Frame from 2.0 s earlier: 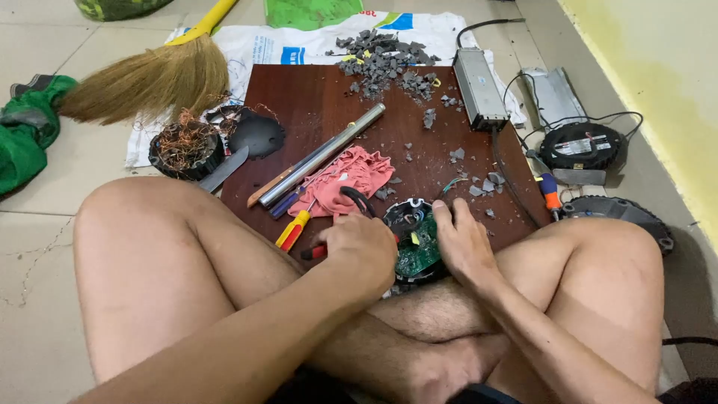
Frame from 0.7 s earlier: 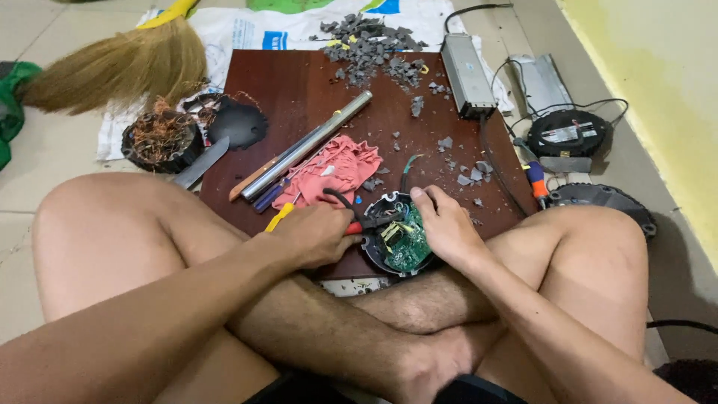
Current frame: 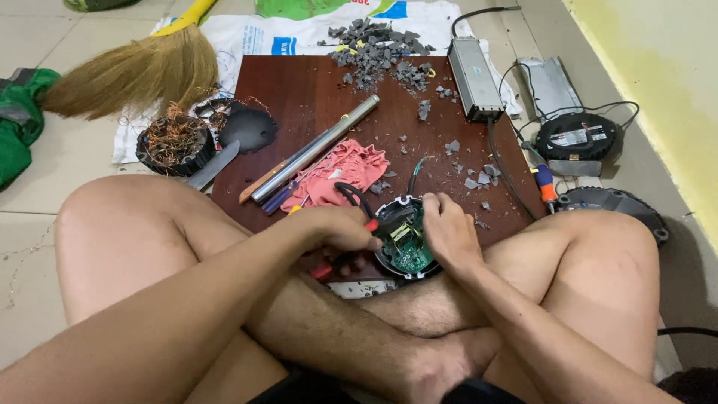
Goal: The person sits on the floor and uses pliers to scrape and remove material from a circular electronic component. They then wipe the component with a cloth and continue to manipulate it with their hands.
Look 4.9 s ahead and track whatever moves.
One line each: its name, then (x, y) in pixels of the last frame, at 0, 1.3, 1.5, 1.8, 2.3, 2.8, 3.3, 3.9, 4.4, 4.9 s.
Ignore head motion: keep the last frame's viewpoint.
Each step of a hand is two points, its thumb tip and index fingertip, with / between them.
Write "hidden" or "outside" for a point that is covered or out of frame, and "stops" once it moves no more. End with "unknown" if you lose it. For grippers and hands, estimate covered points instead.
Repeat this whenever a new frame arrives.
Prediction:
red and black pliers: (357, 238) (339, 238) (336, 238) (327, 237) (341, 248) (326, 220) (313, 217) (316, 215) (313, 235) (302, 232)
round housing with green circuit board: (407, 238) (412, 230) (411, 233) (407, 234) (401, 238) (400, 243) stops
left hand: (375, 254)/(361, 261) (387, 229)/(382, 235) (385, 244)/(384, 243) (365, 225)/(365, 227) (371, 235)/(364, 234) (355, 228)/(358, 208) (349, 241)/(373, 211) (349, 244)/(372, 215) (321, 252)/(351, 224) (334, 229)/(332, 234)
right hand: (430, 194)/(429, 203) (436, 191)/(444, 193) (432, 191)/(442, 191) (432, 194)/(442, 194) (425, 197)/(420, 212) (421, 202)/(418, 212) (407, 216)/(420, 220) (387, 215)/(405, 223) (391, 226)/(414, 225) (408, 232)/(420, 218)

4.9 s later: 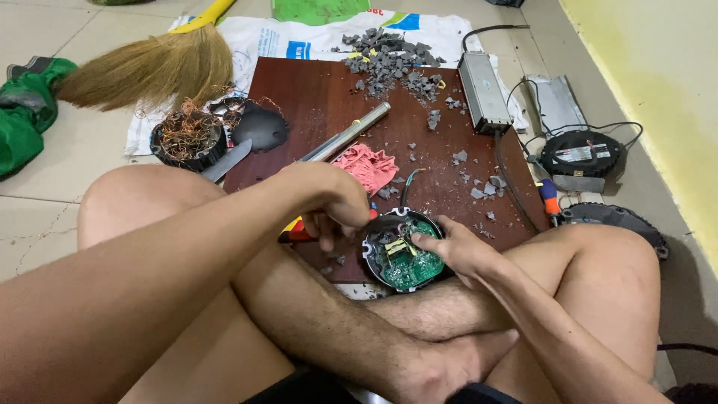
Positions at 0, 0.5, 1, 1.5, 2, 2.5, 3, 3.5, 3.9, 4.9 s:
red and black pliers: (334, 228) (368, 229) (365, 249) (337, 183) (330, 226) (349, 231) stops
round housing with green circuit board: (404, 250) (406, 251) (413, 247) (425, 229) (422, 228) (423, 229) (421, 236) (421, 238) (421, 240) (415, 224)
left hand: (346, 230)/(343, 235) (360, 232)/(366, 212) (368, 260)/(368, 264) (347, 196)/(355, 175) (310, 225)/(297, 218) (305, 185)/(303, 184) (294, 188)/(289, 196) (350, 218)/(357, 213) (349, 227)/(360, 229) (422, 258)/(420, 258)
right hand: (418, 237)/(428, 223) (413, 240)/(418, 219) (418, 233)/(415, 208) (442, 211)/(440, 198) (423, 216)/(434, 199) (424, 217)/(433, 201) (420, 224)/(426, 200) (422, 226)/(423, 202) (422, 227)/(424, 203) (418, 232)/(421, 205)

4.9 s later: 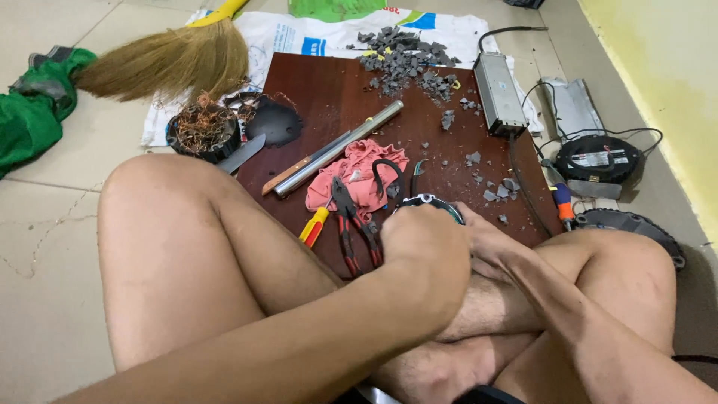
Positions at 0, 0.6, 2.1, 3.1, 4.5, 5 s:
blue-handled screwdriver: hidden (473, 233) (454, 238) (485, 222) (390, 186) (349, 178)
left hand: (438, 255)/(436, 255) (403, 261)/(399, 260) (419, 256)/(411, 270) (408, 248)/(389, 265) (319, 195)/(305, 196) (328, 194)/(317, 194)
right hand: (432, 230)/(435, 204) (467, 186)/(481, 199) (450, 175)/(448, 192) (456, 196)/(460, 204) (437, 204)/(470, 208) (441, 206)/(465, 211)

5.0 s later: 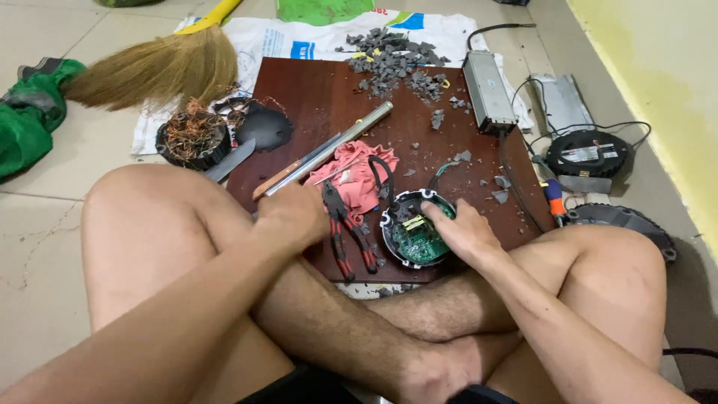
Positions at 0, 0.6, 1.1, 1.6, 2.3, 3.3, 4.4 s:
red and black pliers: (343, 230) (343, 230) (343, 230) (342, 230) (379, 186) (424, 168) (430, 276)
round housing with green circuit board: (420, 229) (422, 229) (422, 230) (426, 230) (427, 231) (421, 238) (427, 245)
blue-handled screwdriver: (311, 186) (300, 204) stops
yellow and red screwdriver: (311, 237) (305, 249) (308, 234) (310, 219) stops
left hand: (314, 199)/(304, 200) (323, 232)/(311, 229) (319, 210)/(311, 196) (349, 226)/(345, 234) (385, 208)/(378, 184) (395, 198)/(393, 181) (424, 250)/(428, 266)
right hand: (427, 206)/(453, 210) (434, 212)/(447, 215) (436, 212)/(457, 208) (433, 213)/(457, 207) (445, 213)/(450, 211) (433, 220)/(431, 210) (440, 200)/(436, 205)

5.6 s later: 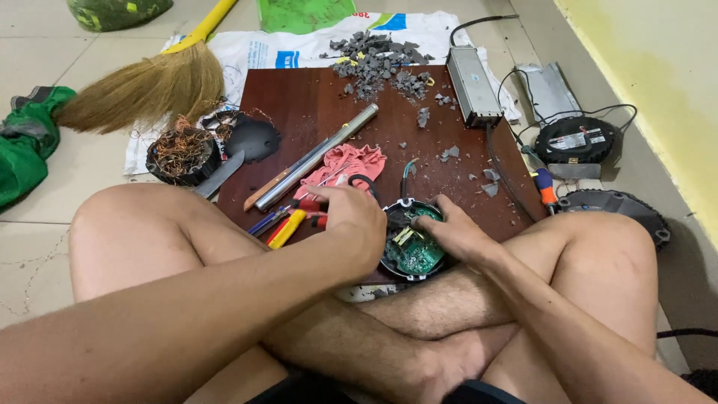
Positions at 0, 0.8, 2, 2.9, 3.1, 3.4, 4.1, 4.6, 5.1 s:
red and black pliers: (342, 218) (343, 206) (377, 216) (380, 263) (389, 268) (394, 265) (391, 281) (365, 254) (332, 248)
left hand: (358, 226)/(351, 215) (361, 222)/(362, 219) (355, 229)/(348, 230) (403, 245)/(400, 256) (405, 234)/(407, 249) (398, 229)/(404, 238) (393, 246)/(402, 255) (363, 281)/(347, 271) (342, 253)/(343, 253)
right hand: (415, 223)/(423, 211) (408, 223)/(418, 212) (406, 225)/(416, 209) (421, 199)/(420, 208) (414, 200)/(415, 211) (423, 200)/(422, 209) (429, 197)/(426, 199) (428, 199)/(437, 205) (421, 206)/(416, 205)

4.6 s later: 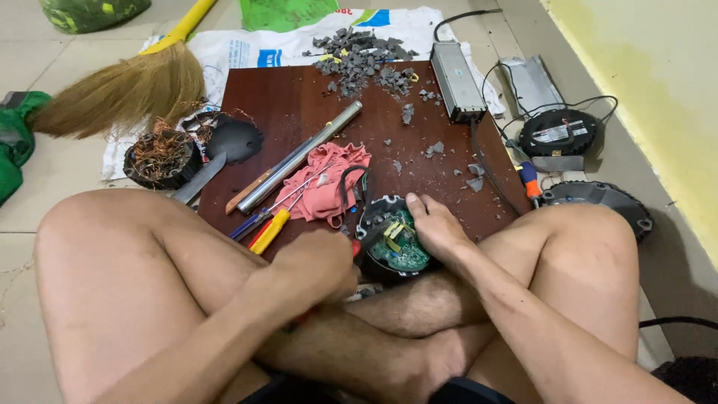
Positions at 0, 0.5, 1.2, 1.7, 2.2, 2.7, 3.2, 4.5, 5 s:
red and black pliers: (348, 254) (315, 249) (311, 220) (310, 245) (313, 246) (332, 201) (343, 197) (340, 232) (340, 229)
left hand: (345, 281)/(330, 271) (325, 254)/(327, 253) (316, 219)/(319, 220) (320, 246)/(322, 237) (320, 245)/(321, 232) (347, 209)/(340, 196) (351, 204)/(350, 192) (360, 246)/(357, 235) (362, 246)/(361, 243)
right hand: (411, 197)/(421, 202) (403, 204)/(399, 203) (388, 230)/(384, 223) (384, 227)/(384, 223) (393, 224)/(395, 219) (405, 221)/(407, 217) (406, 223)/(409, 218) (400, 234)/(404, 218) (395, 234)/(399, 208)

